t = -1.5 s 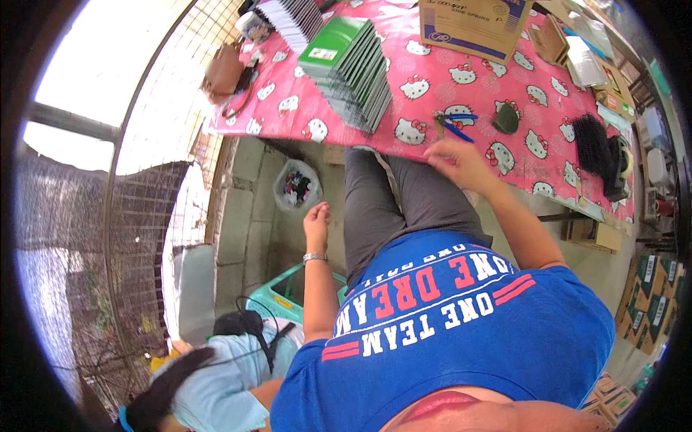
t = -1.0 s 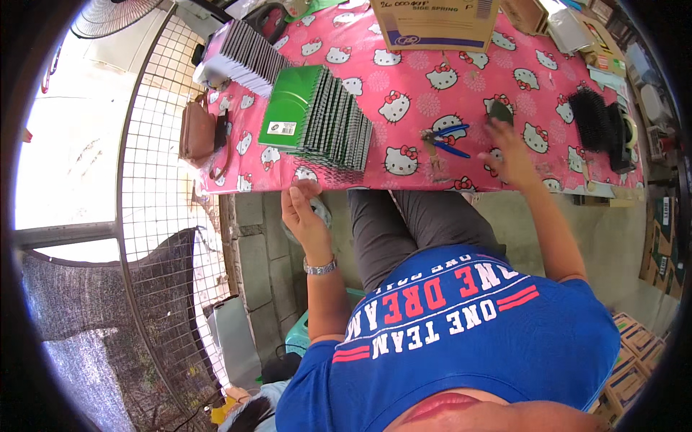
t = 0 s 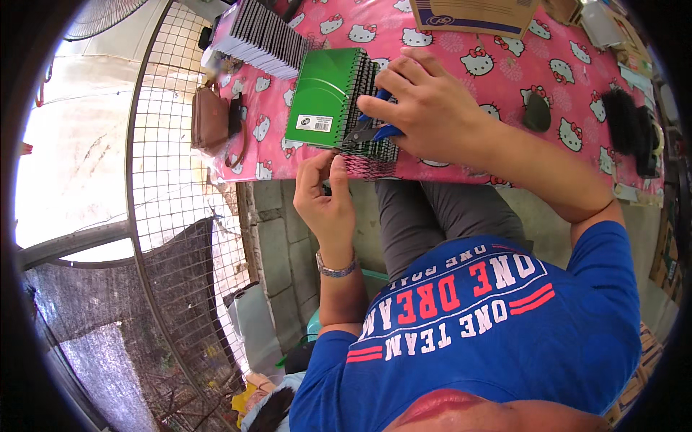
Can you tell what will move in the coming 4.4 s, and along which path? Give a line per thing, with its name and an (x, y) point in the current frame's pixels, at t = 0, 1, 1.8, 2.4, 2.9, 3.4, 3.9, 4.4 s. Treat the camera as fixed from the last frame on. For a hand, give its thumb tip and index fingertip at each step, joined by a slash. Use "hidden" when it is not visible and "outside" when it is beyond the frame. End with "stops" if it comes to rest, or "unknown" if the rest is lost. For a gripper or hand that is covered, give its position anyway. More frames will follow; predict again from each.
blue-handled cutting pliers: (370, 132) (382, 128) (378, 130) (383, 136) (387, 136) (385, 144) stops
left hand: (336, 159)/(333, 155) (332, 157)/(332, 159) (336, 162)/(337, 160) (344, 162)/(343, 158) (347, 160)/(346, 156) (352, 164)/(352, 166) (357, 167)/(355, 163) (359, 166)/(356, 164)
right hand: (393, 128)/(366, 102) (399, 108)/(397, 105) (400, 113)/(397, 108) (395, 115)/(395, 111) (397, 117)/(396, 110) (398, 128)/(397, 121) (406, 139)/(403, 131) (409, 137)/(407, 131)

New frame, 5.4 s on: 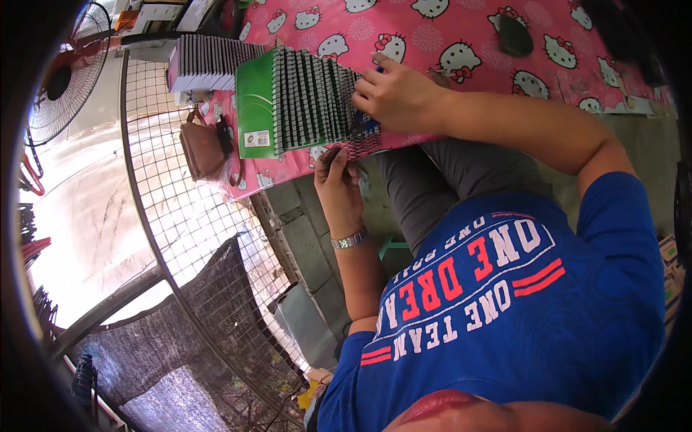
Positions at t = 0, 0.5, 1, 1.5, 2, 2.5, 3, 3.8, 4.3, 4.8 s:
blue-handled cutting pliers: (364, 121) (367, 126) (369, 125) (375, 120) (378, 116) (373, 123) (374, 126) (381, 126) (385, 122) (386, 121)
bunch of black spiral coil clippings: (331, 157) (336, 154) (339, 154) (338, 155) (342, 153) (346, 152) (350, 152) (349, 155) (353, 150) (355, 149)
left hand: (342, 150)/(340, 150) (347, 146)/(343, 145) (355, 146)/(349, 147) (355, 147)/(347, 148) (358, 146)/(348, 146) (362, 146)/(351, 144) (364, 142)/(355, 144) (364, 147)/(350, 146) (368, 144)/(356, 144) (371, 142)/(357, 142)
right hand: (371, 105)/(370, 99) (378, 110)/(378, 104) (386, 114)/(387, 110) (392, 109)/(391, 105) (389, 100)/(387, 96) (379, 111)/(380, 105) (389, 113)/(386, 106) (386, 114)/(384, 106) (400, 114)/(400, 109) (392, 111)/(391, 104)

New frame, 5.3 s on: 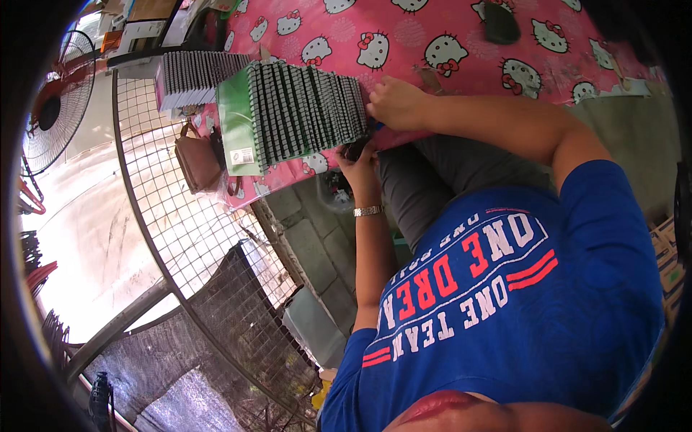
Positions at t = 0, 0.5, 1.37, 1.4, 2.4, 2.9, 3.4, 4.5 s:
blue-handled cutting pliers: (375, 127) (378, 124) (416, 112) (413, 114) (322, 144) (320, 157) (326, 144) (330, 148)
bunch of black spiral coil clippings: (354, 149) (354, 149) (331, 207) (326, 213) hidden hidden hidden hidden
left hand: (370, 142)/(351, 142) (372, 141)/(352, 143) (321, 201)/(324, 202) (315, 203)/(319, 204) (290, 114)/(264, 94) (282, 120)/(271, 94) (281, 135)/(275, 95) (284, 134)/(275, 88)
right hand: (386, 115)/(384, 110) (397, 120)/(396, 113) (423, 114)/(411, 97) (422, 114)/(411, 98) (337, 152)/(302, 124) (331, 174)/(306, 146) (336, 155)/(313, 128) (346, 163)/(328, 141)

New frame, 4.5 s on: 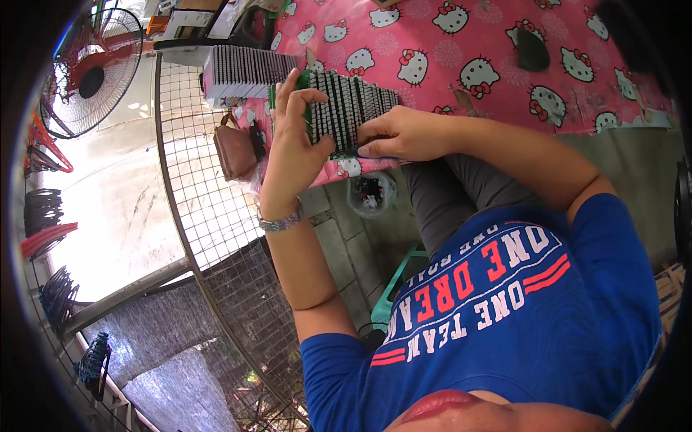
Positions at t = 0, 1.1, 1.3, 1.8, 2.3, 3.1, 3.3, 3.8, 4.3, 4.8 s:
blue-handled cutting pliers: (365, 153) (377, 142) (382, 150) (382, 147) (381, 147) (383, 148) (383, 144) (388, 143) (391, 138) (391, 137)
left hand: (325, 136)/(321, 94) (340, 134)/(330, 81) (339, 135)/(328, 84) (340, 135)/(331, 80) (343, 133)/(333, 74) (341, 135)/(336, 87) (341, 133)/(335, 85) (351, 135)/(340, 79) (352, 137)/(341, 79) (358, 141)/(351, 87)
right hand: (378, 169)/(364, 147) (380, 146)/(371, 123) (386, 159)/(374, 140) (385, 157)/(382, 149) (392, 163)/(383, 149) (388, 162)/(374, 136) (387, 158)/(373, 133) (389, 157)/(380, 135) (394, 155)/(385, 140) (398, 155)/(386, 139)

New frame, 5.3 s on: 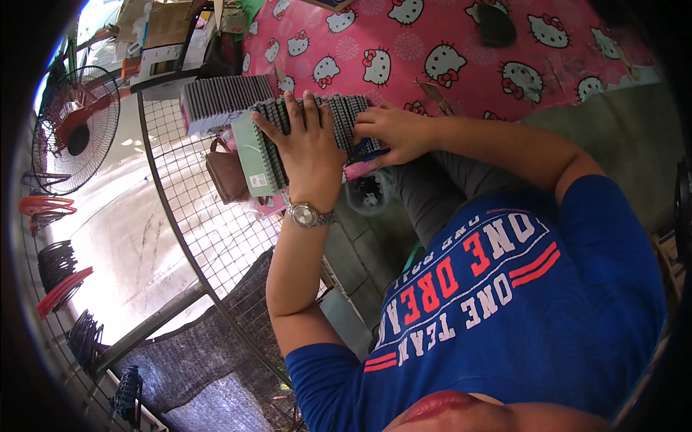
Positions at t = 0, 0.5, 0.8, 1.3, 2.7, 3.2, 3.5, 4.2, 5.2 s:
blue-handled cutting pliers: (365, 152) (366, 151) (372, 146) (368, 147) (375, 145) (375, 144) (376, 147) (380, 148) (382, 145)
left hand: (336, 153)/(324, 106) (342, 152)/(329, 106) (343, 153)/(332, 107) (342, 148)/(332, 105) (346, 152)/(334, 108) (350, 145)/(336, 105) (345, 132)/(336, 103) (351, 145)/(338, 104) (354, 140)/(344, 103)
right hand: (375, 162)/(358, 140) (375, 155)/(362, 139) (384, 167)/(373, 155) (381, 159)/(363, 141) (381, 161)/(375, 151) (386, 155)/(368, 138) (385, 160)/(375, 151) (383, 161)/(372, 150) (387, 153)/(377, 137)

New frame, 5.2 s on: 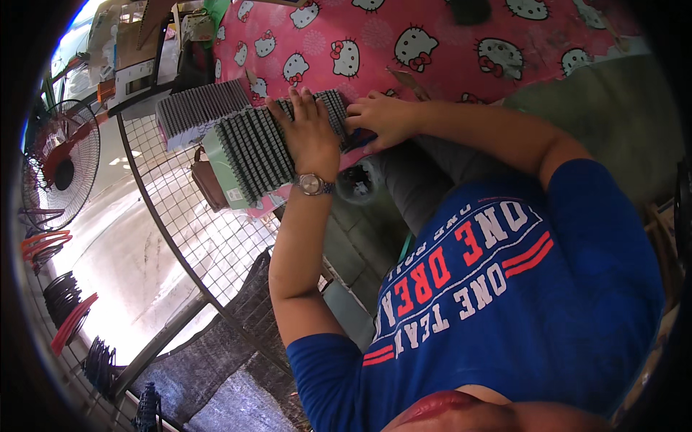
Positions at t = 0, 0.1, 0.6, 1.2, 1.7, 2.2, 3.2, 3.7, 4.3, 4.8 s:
blue-handled cutting pliers: (359, 138) (358, 136) (359, 136) (359, 130) (359, 128) (357, 127) (362, 131) (371, 111) (383, 86) (383, 86)
stack of green spiral notebooks: (270, 144) (270, 144) (270, 144) (270, 144) (270, 144) (270, 144) (270, 144) (270, 144) (280, 130) (288, 128)
left hand: (330, 136)/(316, 100) (328, 134)/(314, 99) (330, 129)/(318, 96) (336, 116)/(324, 92) (340, 117)/(324, 94) (338, 115)/(325, 93) (340, 114)/(331, 88) (351, 142)/(343, 112) (310, 147)/(313, 126) (308, 172)/(310, 156)
right hand: (364, 145)/(352, 130) (364, 149)/(352, 132) (366, 147)/(354, 132) (375, 147)/(364, 128) (374, 143)/(367, 131) (372, 144)/(372, 130) (375, 139)/(366, 121) (371, 139)/(373, 127) (320, 103)/(312, 99) (309, 84)/(307, 76)

